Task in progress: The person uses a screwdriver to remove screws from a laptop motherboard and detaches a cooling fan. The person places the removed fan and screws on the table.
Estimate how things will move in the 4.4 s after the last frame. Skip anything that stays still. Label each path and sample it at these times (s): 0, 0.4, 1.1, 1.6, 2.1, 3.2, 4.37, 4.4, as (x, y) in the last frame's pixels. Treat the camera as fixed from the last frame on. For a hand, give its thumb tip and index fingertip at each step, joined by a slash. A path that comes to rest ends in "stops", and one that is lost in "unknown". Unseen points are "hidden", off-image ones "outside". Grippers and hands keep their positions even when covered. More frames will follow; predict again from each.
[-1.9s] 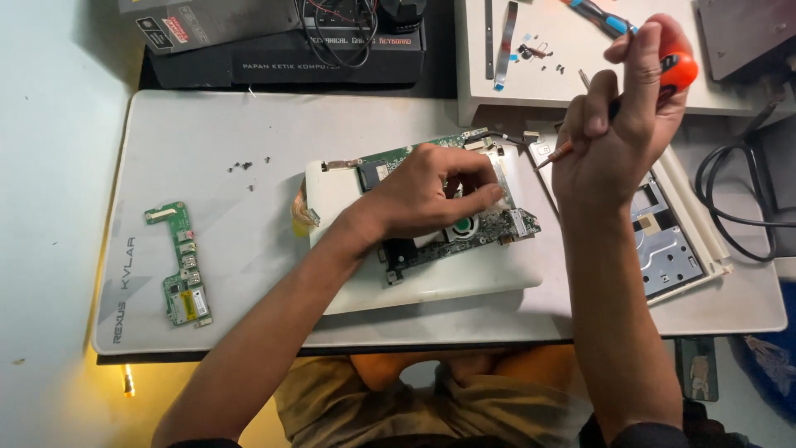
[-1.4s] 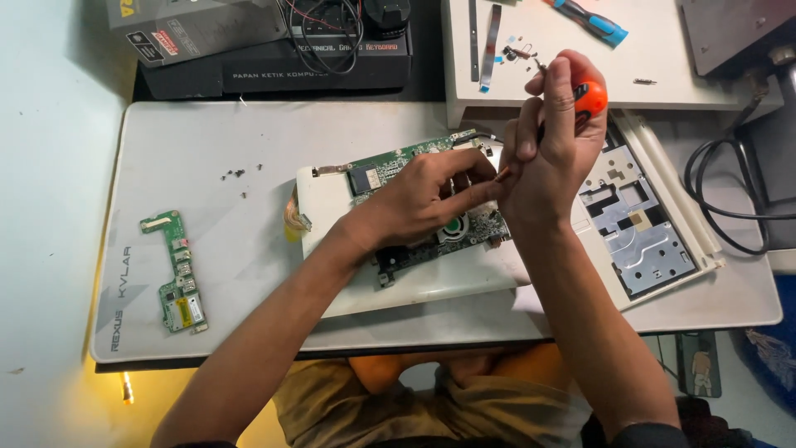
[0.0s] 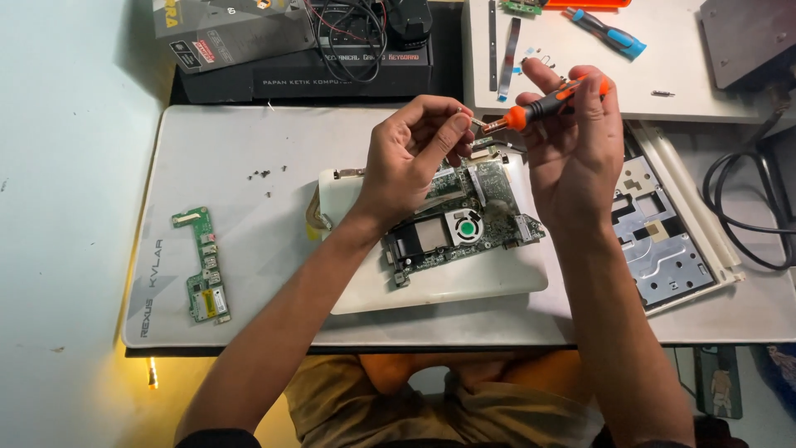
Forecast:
orange and black screwdriver: (547, 106) (544, 104) (501, 120) (501, 125) (511, 147) (454, 190) (416, 194) (416, 194)
small metal screwdriver bit: (478, 122) (467, 113) (432, 94) (435, 99) (437, 156) hidden hidden hidden
left hand: (465, 123)/(472, 120) (451, 113)/(459, 107) (419, 100)/(429, 92) (421, 105)/(431, 94) (381, 89)/(394, 105) (430, 131)/(425, 135) (426, 166)/(422, 146) (427, 167)/(423, 146)
right hand: (592, 82)/(574, 79) (585, 86)/(576, 85) (498, 137)/(501, 109) (490, 141)/(500, 118) (500, 148)/(501, 143) (437, 190)/(449, 190) (397, 212)/(432, 202) (399, 212)/(432, 202)

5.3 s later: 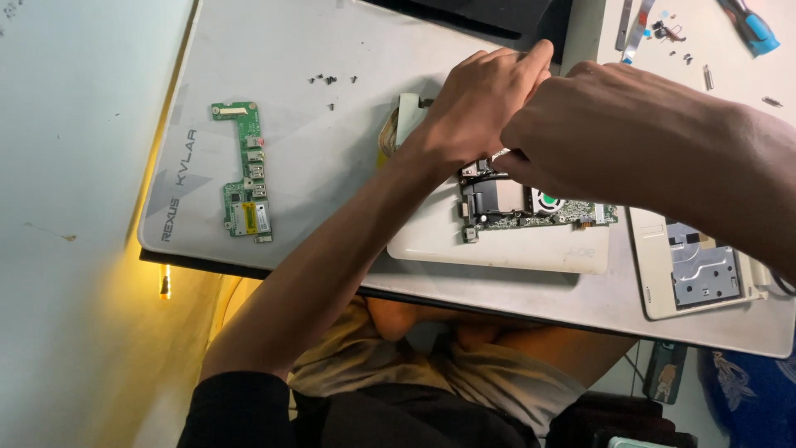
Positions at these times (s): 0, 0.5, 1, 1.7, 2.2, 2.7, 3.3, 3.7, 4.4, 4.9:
orange and black screwdriver: hidden hidden (536, 131) (544, 132) (538, 133) (541, 133) (590, 156) (605, 166) (574, 146) (553, 133)
left hand: (525, 113)/(530, 91) (524, 102)/(528, 89) (529, 96)/(533, 88) (542, 114)/(536, 80) (528, 88)/(542, 65) (527, 99)/(531, 84) (627, 71)/(640, 55) (731, 68)/(725, 70) (552, 56)/(552, 72) (492, 171)/(500, 158)
right hand: (507, 164)/(573, 171) (508, 172)/(532, 175) (492, 125)/(546, 115) (503, 153)/(550, 131) (551, 146)/(526, 108) (526, 131)/(551, 114) (557, 160)/(562, 145) (575, 165)/(599, 152) (560, 155)/(575, 123) (503, 141)/(555, 125)

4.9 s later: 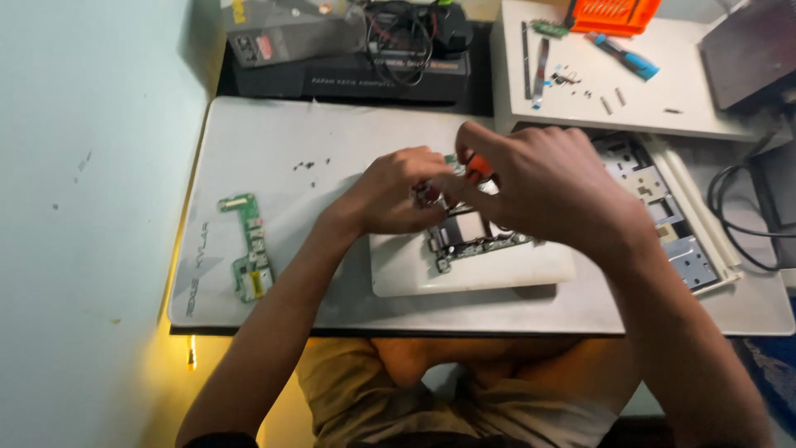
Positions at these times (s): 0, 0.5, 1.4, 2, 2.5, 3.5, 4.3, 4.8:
orange and black screwdriver: (474, 173) (467, 176) (461, 186) (484, 181) (516, 129) (538, 195) (524, 197) (517, 201)
small metal screwdriver bit: hidden hidden hidden hidden (453, 139) (486, 224) hidden hidden
left hand: (444, 210)/(449, 199) (452, 202)/(451, 206) (453, 207)/(455, 207) (454, 208)/(449, 206) (326, 160)/(326, 169) (445, 255)/(472, 202) (462, 236)/(473, 196) (468, 239)/(472, 197)
right hand: (436, 186)/(477, 167) (460, 195)/(454, 167) (457, 178)/(458, 164) (479, 175)/(482, 166) (532, 116)/(530, 118) (532, 189)/(535, 179) (510, 195)/(521, 184) (505, 200)/(517, 191)

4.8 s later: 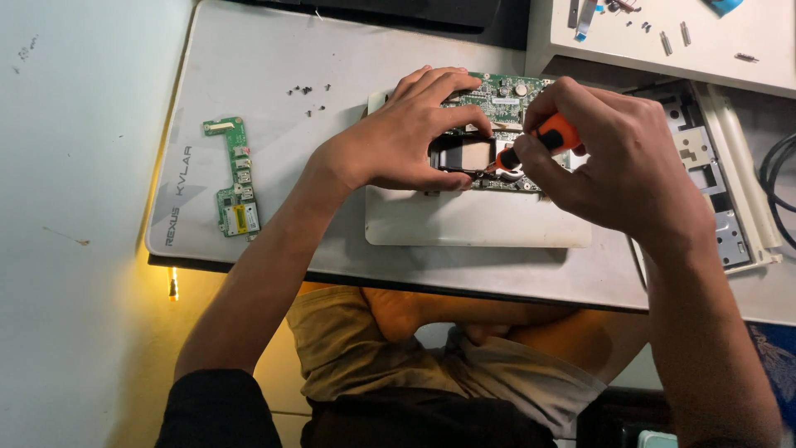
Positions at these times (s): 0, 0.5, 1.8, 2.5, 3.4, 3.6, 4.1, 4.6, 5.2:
orange and black screwdriver: (539, 143) (509, 140) (526, 130) (507, 133) (513, 125) (519, 124) (520, 128) (526, 123) (529, 124)
left hand: (476, 186)/(486, 139) (471, 186)/(485, 140) (468, 186)/(491, 121) (472, 182)/(482, 154) (481, 178)/(487, 167) (480, 175)/(488, 166) (477, 173)/(486, 168) (479, 176)/(486, 164) (482, 177)/(486, 160)
right hand: (525, 141)/(541, 131) (491, 148)/(554, 158) (490, 126)/(538, 119) (511, 146)/(491, 112) (510, 142)/(506, 109) (495, 107)/(546, 104) (493, 122)/(536, 112) (518, 142)/(512, 106) (520, 127)/(510, 107)

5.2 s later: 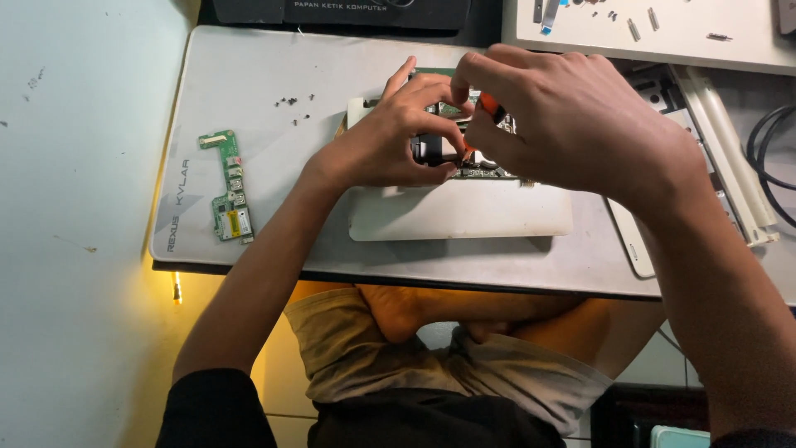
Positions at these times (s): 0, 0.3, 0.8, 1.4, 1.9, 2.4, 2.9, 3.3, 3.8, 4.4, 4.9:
orange and black screwdriver: (485, 116) (482, 120) (493, 112) (545, 70) (561, 38) (576, 61) (586, 64) (540, 117) (541, 140) (538, 124) (540, 125)
cooling fan with metal heatsink: (461, 149) (461, 149) (461, 149) (461, 149) (461, 149) (461, 149) (461, 149) (461, 149) (496, 170) (481, 167) (478, 153)
green laptop motherboard: (480, 128) (480, 128) (480, 128) (480, 128) (480, 128) (480, 128) (486, 125) (488, 123) (497, 140) (485, 136) (466, 124)
small metal screwdriver bit: hidden hidden hidden (476, 113) (485, 39) (497, 64) hidden hidden hidden hidden hidden
left hand: (457, 172)/(459, 155) (459, 170)/(458, 158) (464, 164)/(458, 155) (465, 148)/(450, 150) (333, 67)/(325, 72) (292, 109)/(299, 115) (475, 166)/(470, 111) (479, 164)/(468, 119) (509, 179)/(489, 132) (492, 175)/(467, 130) (482, 155)/(465, 145)
right hand: (476, 119)/(468, 101) (459, 117)/(472, 101) (480, 115)/(489, 102) (551, 48)/(553, 47) (582, 20)/(580, 19) (595, 54)/(591, 48) (573, 83)/(568, 81) (508, 130)/(516, 116) (530, 152)/(538, 139) (506, 138)/(542, 155) (525, 146)/(523, 138)

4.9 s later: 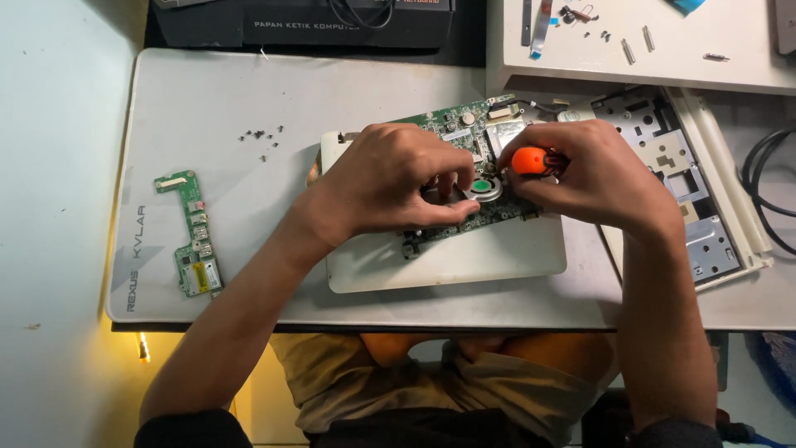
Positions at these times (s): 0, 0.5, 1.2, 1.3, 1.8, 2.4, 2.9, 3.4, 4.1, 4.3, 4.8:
orange and black screwdriver: (534, 162) (520, 166) (506, 184) (512, 173) (521, 167) (521, 153) (522, 153) (534, 161) (549, 171) (546, 175) (554, 146)
cooling fan with metal heatsink: (468, 189) (451, 150) (443, 149) (444, 147) (445, 150) (447, 147) (448, 147) (448, 141) (449, 179) (448, 143) (461, 140)
left hand: (472, 201)/(454, 192) (456, 135)/(448, 112) (461, 202)/(460, 128) (460, 205)/(461, 125) (460, 202)/(456, 131) (460, 198)/(457, 125) (460, 196)/(459, 123) (459, 196)/(454, 122) (434, 203)/(452, 164) (448, 157)/(452, 139) (445, 122)/(464, 99)
right hand: (518, 184)/(516, 174) (502, 170)/(489, 158) (535, 172)/(491, 160) (527, 173)/(488, 161) (520, 161)/(486, 165) (504, 155)/(492, 152) (488, 146)/(485, 146) (489, 140)/(495, 140) (503, 172)/(495, 163) (495, 176)/(491, 154) (501, 143)/(503, 124)

